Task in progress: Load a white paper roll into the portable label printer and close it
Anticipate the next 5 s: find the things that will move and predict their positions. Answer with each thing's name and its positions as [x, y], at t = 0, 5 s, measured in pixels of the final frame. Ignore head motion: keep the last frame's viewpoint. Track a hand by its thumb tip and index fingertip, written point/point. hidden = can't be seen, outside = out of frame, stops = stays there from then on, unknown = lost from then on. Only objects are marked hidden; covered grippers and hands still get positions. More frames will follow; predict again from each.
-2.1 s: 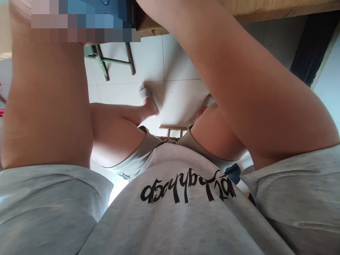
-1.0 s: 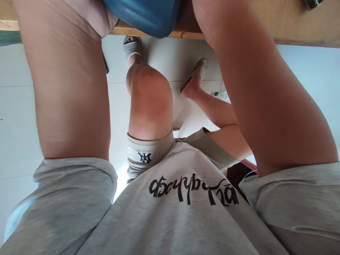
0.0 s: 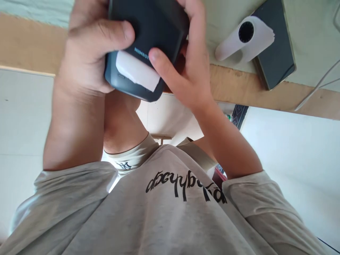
thin white paper roll: [243, 41] [159, 35]
left hand: outside/[137, 1] [106, 15]/outside
right hand: [154, 53]/outside [166, 60]/[173, 44]

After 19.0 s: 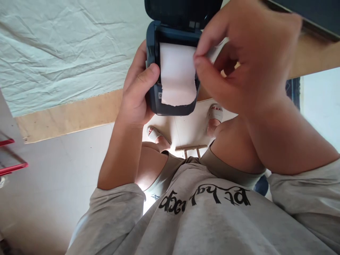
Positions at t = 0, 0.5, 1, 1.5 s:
dark blue portable label printer: [174, 65] [180, 71] [178, 70] [173, 62]
thin white paper roll: [178, 67] [181, 80] [191, 77] [283, 0]
left hand: [157, 61]/[168, 43] [165, 68]/[177, 48] [161, 60]/[177, 48] [151, 50]/[168, 43]

